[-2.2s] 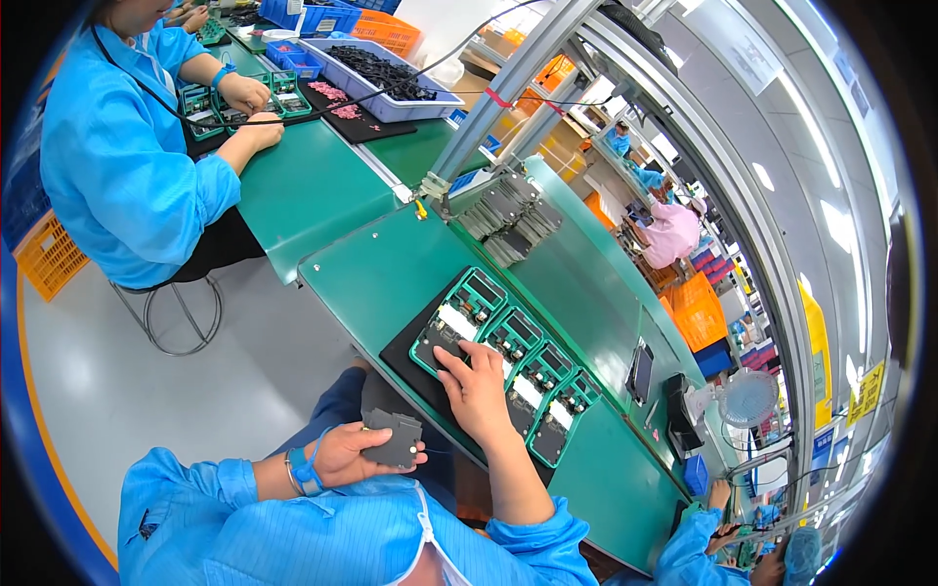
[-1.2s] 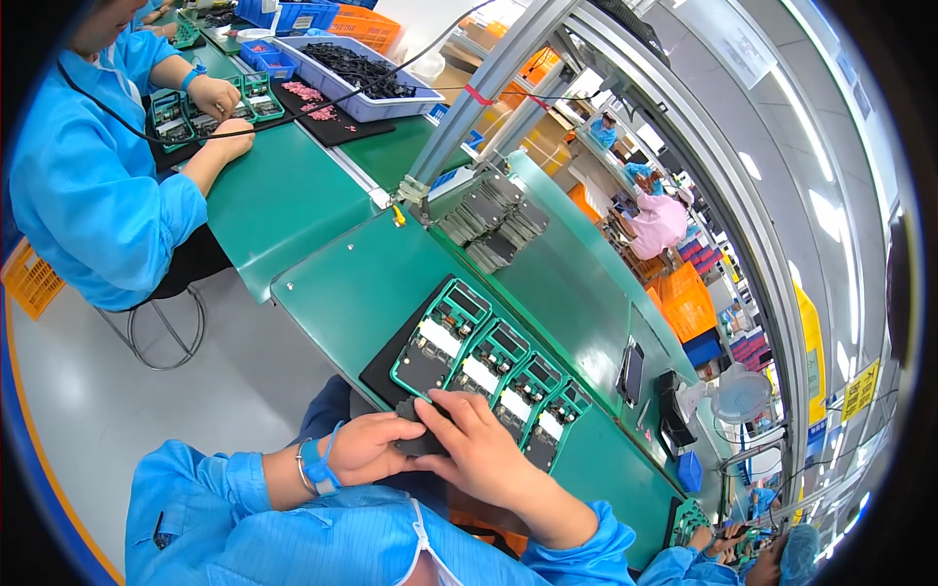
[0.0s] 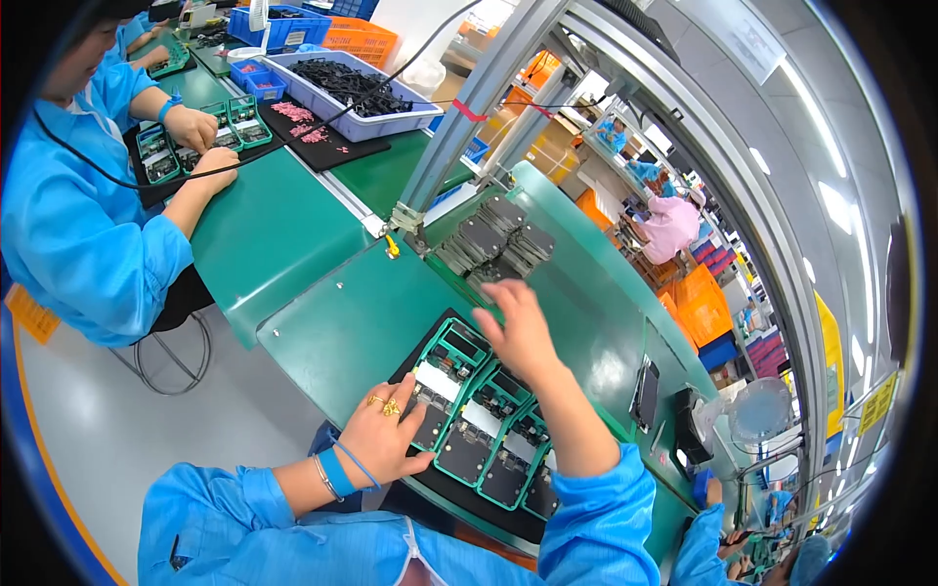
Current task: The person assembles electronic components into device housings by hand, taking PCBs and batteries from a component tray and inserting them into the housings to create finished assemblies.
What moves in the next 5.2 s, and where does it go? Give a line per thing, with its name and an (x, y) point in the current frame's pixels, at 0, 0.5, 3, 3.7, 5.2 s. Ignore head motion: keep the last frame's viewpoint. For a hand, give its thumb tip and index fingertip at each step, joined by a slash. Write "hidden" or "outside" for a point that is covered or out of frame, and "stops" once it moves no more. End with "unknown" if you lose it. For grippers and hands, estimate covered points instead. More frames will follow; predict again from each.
green device housing: (440, 381) (424, 415) (464, 411) (450, 419) (446, 424)
metal tweezers: hidden hidden (674, 443) hidden (494, 432)
left hand: (426, 454)/(422, 410) (421, 493)/(402, 459) (490, 382)/(501, 346) (487, 380)/(499, 351) (476, 404)/(498, 377)
right hand: (478, 319)/(488, 285) (434, 403)/(454, 373) (680, 434)/(680, 435) (670, 432)/(672, 428) (510, 456)/(509, 444)

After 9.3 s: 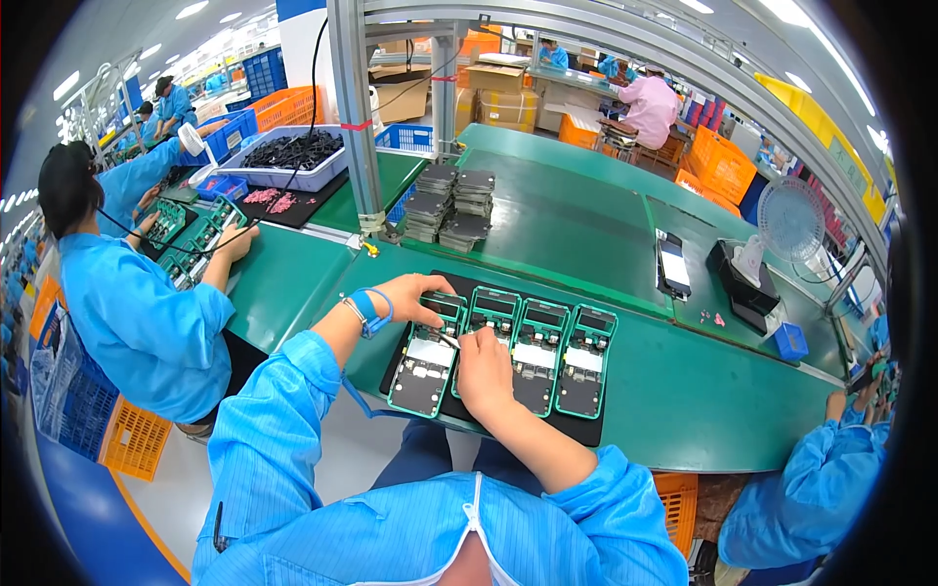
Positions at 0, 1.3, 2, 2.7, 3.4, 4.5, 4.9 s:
green device housing: (429, 353) (426, 353) (446, 381) (435, 383) (420, 360) stops
metal tweezers: (450, 340) (447, 341) (450, 359) (454, 379) (443, 349) stops
left hand: (437, 328)/(451, 300) (435, 326)/(449, 297) (457, 355)/(472, 320) (451, 363)/(465, 327) (431, 334)/(445, 299) unknown
right hand: (464, 360)/(466, 348) (454, 354)/(463, 348) (486, 379)/(483, 371) (469, 391)/(469, 381) (456, 362)/(455, 346) (457, 355)/(457, 346) (455, 360)/(452, 352)

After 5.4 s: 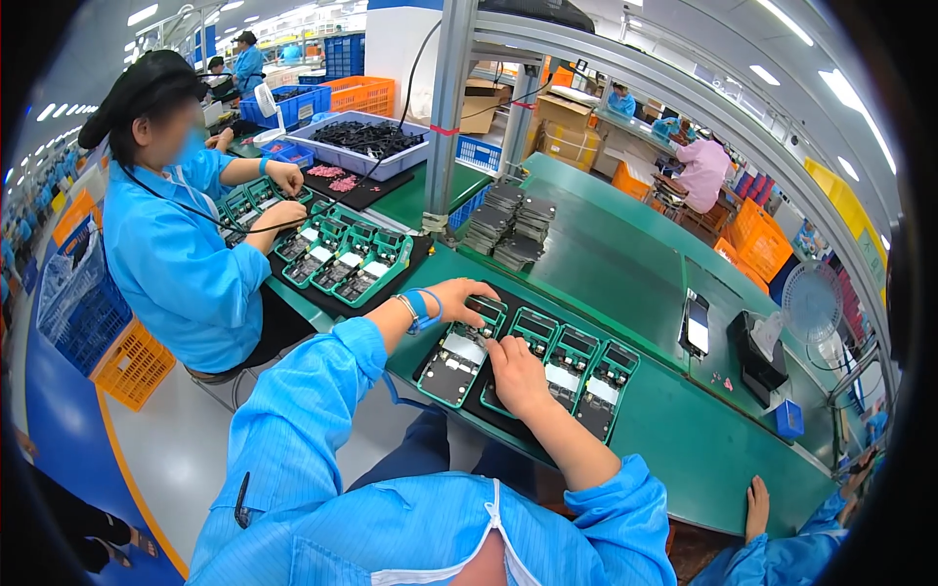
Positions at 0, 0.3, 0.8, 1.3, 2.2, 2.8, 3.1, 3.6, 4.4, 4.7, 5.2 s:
green device housing: (463, 350) (465, 349) (463, 351) (462, 349) (461, 347) (486, 373) (486, 340) (487, 339) (489, 337) (491, 332) (463, 342)
metal tweezers: (482, 343) (488, 345) (485, 345) (491, 349) (491, 341) (676, 315) (704, 307) (700, 325) (722, 345) hidden hidden
left hand: (477, 329)/(497, 302) (479, 328)/(498, 301) (478, 329)/(496, 302) (477, 327)/(497, 300) (479, 325)/(495, 296) (478, 401)/(458, 341) (476, 403)/(472, 349) (477, 402)/(473, 348) (482, 399)/(478, 346) (489, 396)/(477, 343) (474, 402)/(452, 352)
right hand: (496, 366)/(492, 345) (502, 358)/(502, 347) (500, 364)/(497, 349) (503, 361)/(503, 350) (511, 362)/(505, 347) (683, 331)/(683, 319) (709, 325)/(708, 316) (704, 340)/(705, 336) (724, 352)/(726, 346) (718, 346)/(717, 345) (599, 306)/(597, 286)

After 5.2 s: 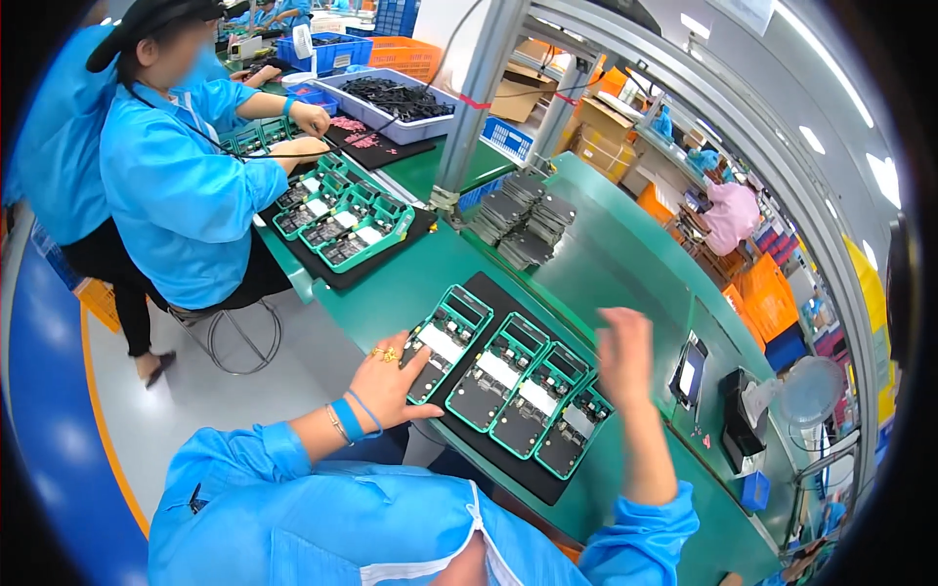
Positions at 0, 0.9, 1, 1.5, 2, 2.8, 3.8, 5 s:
green device housing: (443, 341) (380, 439) (380, 450) (384, 448) (389, 447) (329, 437) (482, 475) (481, 359)
left hand: (438, 412)/(427, 350) (392, 461)/(396, 405) (389, 465)/(391, 408) (398, 464)/(392, 403) (398, 464)/(397, 405) (346, 441)/(360, 385) (325, 410)/(398, 414) (412, 382)/(420, 352)
right hand: (604, 340)/(608, 317) (435, 383)/(470, 342) (427, 390)/(466, 352) (429, 387)/(463, 356) (432, 386)/(467, 356) (446, 323)/(452, 343) (532, 394)/(512, 368) (639, 439)/(630, 431)

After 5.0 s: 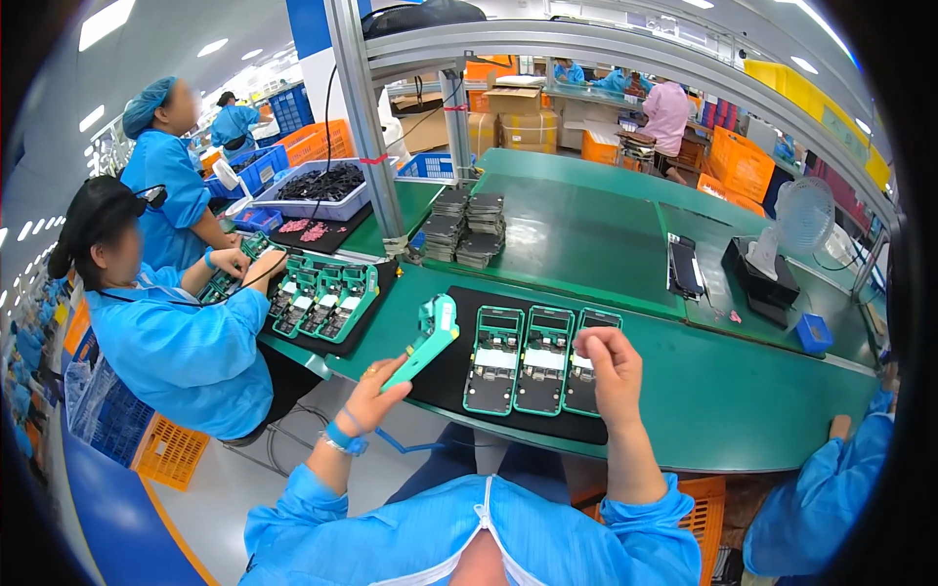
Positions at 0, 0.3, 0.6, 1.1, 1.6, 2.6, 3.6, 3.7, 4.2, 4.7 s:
green device housing: (422, 344) (438, 336) (442, 338) (490, 349) (686, 365) (642, 380) hidden hidden hidden hidden
black tray with green housings: (520, 363) (520, 363) (519, 364) (545, 371) (718, 379) (678, 403) hidden hidden hidden hidden
black tray with green housings: (325, 302) (325, 302) (325, 302) (325, 302) (325, 302) (319, 295) (496, 361) stops
left hand: (404, 389)/(404, 366) (446, 379)/(423, 349) (435, 379)/(417, 349) (448, 386)/(439, 358) (642, 402)/(648, 374) (319, 350)/(318, 347) (555, 433)/(557, 422) stops
right hand: (590, 343)/(580, 341) (622, 373)/(616, 369) (604, 398)/(610, 385) (628, 397)/(648, 381) (757, 419)/(770, 414) (550, 424)/(543, 417) (469, 251)/(479, 227) (462, 249)/(474, 224) (454, 254)/(463, 225) (451, 258)/(461, 230)

